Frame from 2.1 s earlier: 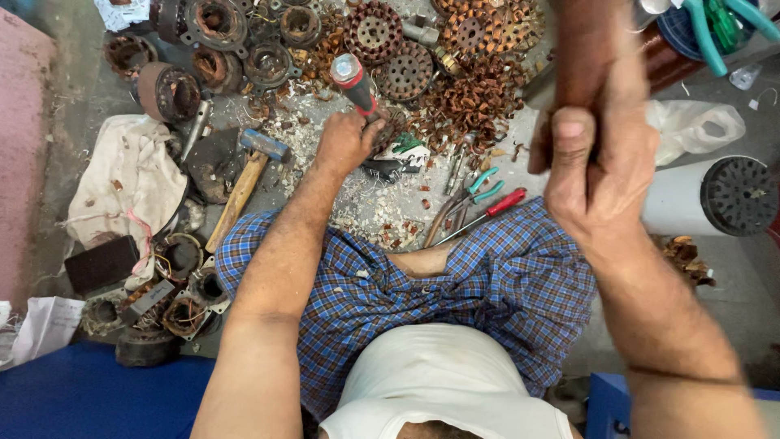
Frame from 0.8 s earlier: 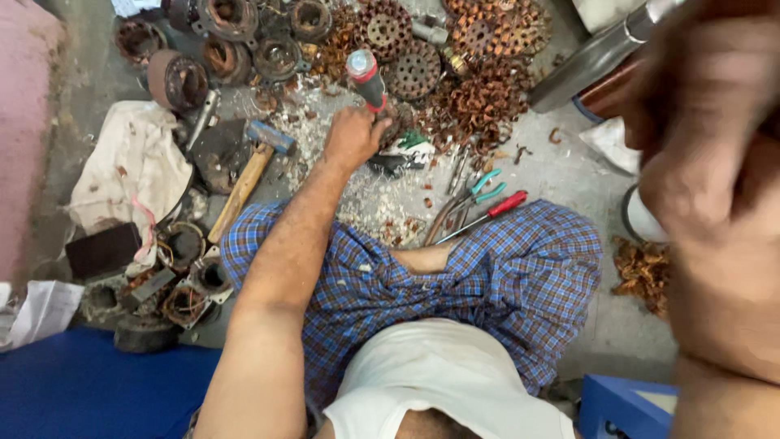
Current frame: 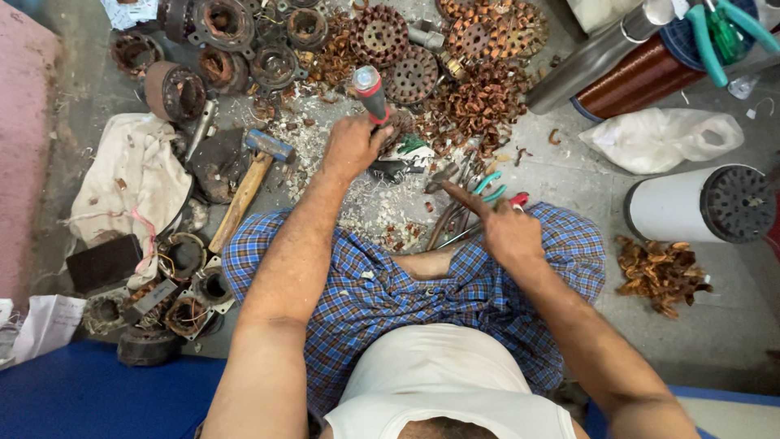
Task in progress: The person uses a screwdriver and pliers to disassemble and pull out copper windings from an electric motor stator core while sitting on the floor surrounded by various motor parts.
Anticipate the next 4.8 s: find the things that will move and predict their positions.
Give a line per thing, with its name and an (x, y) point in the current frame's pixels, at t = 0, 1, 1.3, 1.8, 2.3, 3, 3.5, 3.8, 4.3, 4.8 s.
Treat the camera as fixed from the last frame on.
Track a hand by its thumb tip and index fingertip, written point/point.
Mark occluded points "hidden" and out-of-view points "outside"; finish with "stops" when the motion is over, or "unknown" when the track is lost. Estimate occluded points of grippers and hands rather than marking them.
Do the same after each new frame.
red and grey handled screwdriver: (374, 101) (459, 85) (443, 85) (392, 94) (403, 81) (383, 81) (378, 90) (385, 94) (379, 93) (376, 95)
small hammer with reddish-brown handle: (466, 199) (471, 205) (471, 205) (471, 205) (471, 205) (459, 195) (480, 134) (474, 72) (453, 75) (507, 50)
stator core with copper windings: (396, 127) (386, 129) (391, 132) (387, 137) (393, 135) (391, 133) (391, 136) (396, 140) (390, 138) (384, 137)
left hand: (392, 131)/(391, 112) (379, 141)/(380, 118) (378, 151)/(387, 115) (397, 133)/(388, 130) (401, 131)/(397, 113) (396, 124)/(395, 107) (395, 128)/(391, 122) (397, 132)/(389, 121) (391, 127)/(382, 120) (389, 132)/(380, 126)
right hand: (493, 219)/(472, 186) (452, 84)/(479, 48) (435, 91)/(457, 55) (383, 104)/(401, 64) (395, 89)/(413, 45) (461, 219)/(469, 180) (493, 172)/(491, 144) (506, 142)/(520, 68) (510, 151)/(505, 94) (534, 146)/(534, 76)

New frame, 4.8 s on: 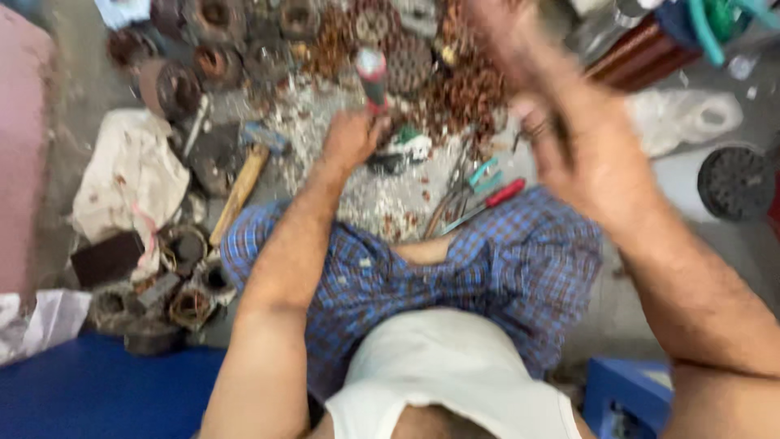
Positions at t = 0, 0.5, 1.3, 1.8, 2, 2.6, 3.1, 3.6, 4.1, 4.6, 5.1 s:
red and grey handled screwdriver: (374, 87) (378, 92) (414, 182) (403, 106) (411, 103) (408, 176) (439, 153) (455, 130) (431, 88) (414, 61) (407, 74)
small hammer with reddish-brown handle: (502, 37) (460, 200) (437, 193) stops
left hand: (388, 123)/(379, 118) (393, 129)/(393, 113) (374, 142)/(396, 124) (385, 123)/(383, 106) (383, 123)/(385, 108) (370, 121)/(368, 111) (380, 123)/(374, 107) (374, 128)/(377, 105) (377, 135)/(387, 110) (380, 123)/(388, 102) (397, 124)/(393, 103)
right hand: (532, 136)/(531, 64) (471, 207)/(458, 178) (399, 189)/(414, 174) (386, 111)/(400, 86) (398, 98)/(419, 75) (396, 191)/(407, 180) (431, 158)/(450, 141) (447, 129)/(471, 105) (423, 85)/(448, 47) (403, 61)/(424, 20) (387, 73)/(408, 36)

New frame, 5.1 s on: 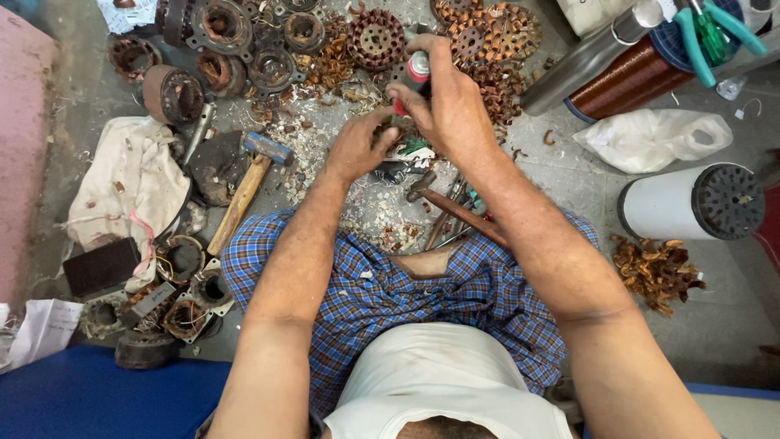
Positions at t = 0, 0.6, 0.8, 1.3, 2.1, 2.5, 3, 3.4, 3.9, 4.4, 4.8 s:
red and grey handled screwdriver: (408, 85) (393, 84) (390, 81) (387, 84) (383, 100) (385, 87) (395, 104) (426, 212) (449, 164) (448, 163) (470, 136)
small hammer with reddish-brown handle: (461, 213) (453, 207) (464, 195) (487, 84) (500, 87) (468, 206) (462, 217) stops
left hand: (398, 134)/(393, 113) (399, 121)/(399, 110) (398, 123)/(397, 115) (398, 124)/(394, 109) (397, 130)/(391, 118) (383, 133)/(389, 113) (378, 124)/(388, 130) (377, 129)/(393, 112) (389, 141)/(401, 123) (385, 120)/(378, 114) (385, 128)/(385, 119)
right hand: (390, 86)/(412, 49) (471, 224)/(462, 199) (468, 206)/(464, 182) (494, 141)/(492, 53) (513, 142)/(513, 72) (477, 212)/(457, 186) (369, 108)/(386, 91) (415, 221)/(423, 215) (443, 158)/(441, 147) (436, 166)/(435, 143) (459, 133)/(480, 100)

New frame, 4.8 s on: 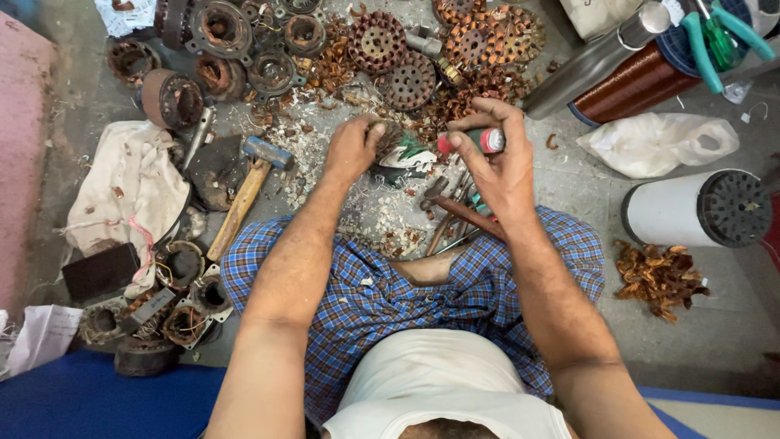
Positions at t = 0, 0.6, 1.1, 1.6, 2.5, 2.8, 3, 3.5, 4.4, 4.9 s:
red and grey handled screwdriver: (467, 141) (454, 133) (436, 109) (407, 103) (382, 95) (374, 93) (383, 91) (392, 111) (398, 96) (428, 164)
small hammer with reddish-brown handle: (469, 216) (469, 216) (469, 216) (469, 216) (550, 62) (445, 144) (440, 129) (429, 98) (518, 242) (518, 242)
stator core with copper windings: (385, 137) (389, 137) (390, 138) (395, 141) (394, 144) (390, 146) (393, 142) (393, 151) (395, 141) (388, 143)
left hand: (385, 134)/(384, 126) (384, 137)/(383, 111) (388, 140)/(390, 117) (401, 141)/(396, 131) (399, 133)/(400, 128) (391, 130)/(387, 126) (400, 133)/(394, 129) (404, 143)/(391, 137) (387, 147)/(387, 131) (381, 145)/(392, 121)
right hand: (455, 138)/(476, 107) (437, 127)/(454, 100) (417, 107)/(434, 74) (377, 102)/(395, 73) (544, 151)/(559, 96) (492, 171)/(465, 106) (537, 116)/(524, 80) (482, 157)/(469, 94) (434, 188)/(449, 132) (418, 170)/(434, 148)

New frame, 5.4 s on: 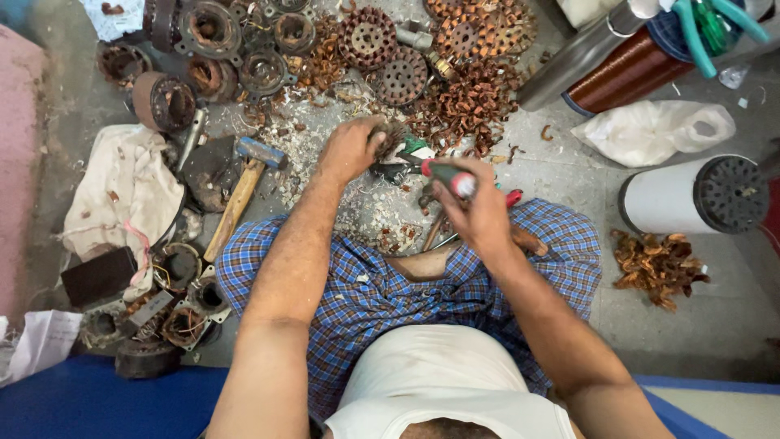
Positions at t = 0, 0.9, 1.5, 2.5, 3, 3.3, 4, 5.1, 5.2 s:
red and grey handled screwdriver: (444, 176) (436, 111) (382, 93) (381, 90) (388, 91) (395, 105) (392, 104) (443, 145) (440, 143)
small hammer with reddish-brown handle: (517, 235) (517, 235) (517, 235) (445, 101) (458, 89) (465, 82) (460, 214) stops
left hand: (382, 139)/(384, 122) (378, 139)/(387, 117) (394, 139)/(383, 133) (394, 136)/(382, 133) (394, 140)/(377, 138) (393, 144)/(383, 131) (378, 144)/(394, 136) (369, 120)/(367, 105) (371, 126)/(370, 112)
right hand: (435, 187)/(456, 159) (427, 117)/(453, 79) (374, 112)/(385, 60) (511, 138)/(498, 73) (575, 63)/(561, 19) (502, 135)/(503, 81) (383, 136)/(413, 65) (435, 148)/(453, 128) (432, 150)/(448, 128)

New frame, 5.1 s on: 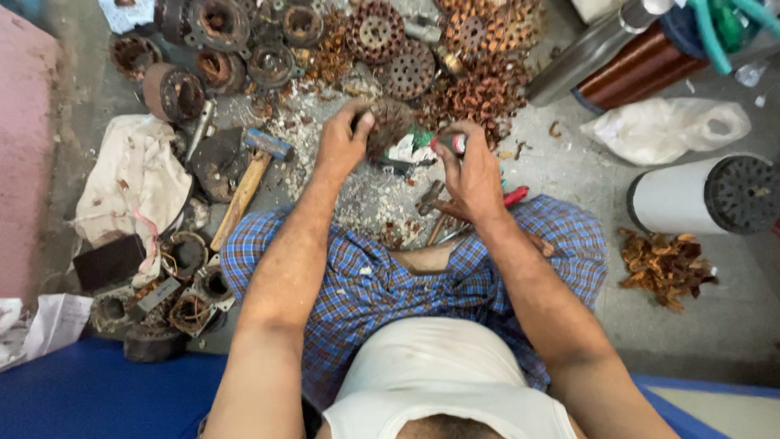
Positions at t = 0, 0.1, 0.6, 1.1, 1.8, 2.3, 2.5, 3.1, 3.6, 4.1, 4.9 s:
red and grey handled screwdriver: (445, 144) (442, 142) (451, 113) (422, 90) (376, 84) (377, 80) (378, 83) (388, 85) (388, 96) (386, 90) (448, 197)
small hammer with reddish-brown handle: (456, 211) (456, 211) (456, 211) (456, 211) (456, 211) (464, 181) (544, 41) (415, 68) (450, 68) (452, 203) (508, 227)
stator core with copper windings: (388, 124) (390, 123) (391, 130) (391, 134) (391, 139) (392, 135) (390, 135) (397, 138) (388, 141) (394, 135) (386, 135)
left hand: (371, 118)/(369, 103) (373, 124)/(373, 109) (381, 130)/(384, 104) (384, 135)/(391, 115) (396, 125)/(399, 121) (397, 127)/(400, 123) (395, 126)/(397, 122) (402, 127)/(387, 124) (396, 134)/(390, 126) (376, 137)/(383, 129) (368, 125)/(373, 114)
right hand: (438, 147)/(455, 127) (434, 149)/(450, 127) (443, 117)/(468, 79) (407, 91)/(419, 49) (393, 123)/(408, 44) (466, 186)/(465, 179) (534, 112)/(532, 61) (449, 113)/(409, 40) (480, 128)/(479, 77) (436, 199)/(447, 152) (445, 213)/(461, 205)

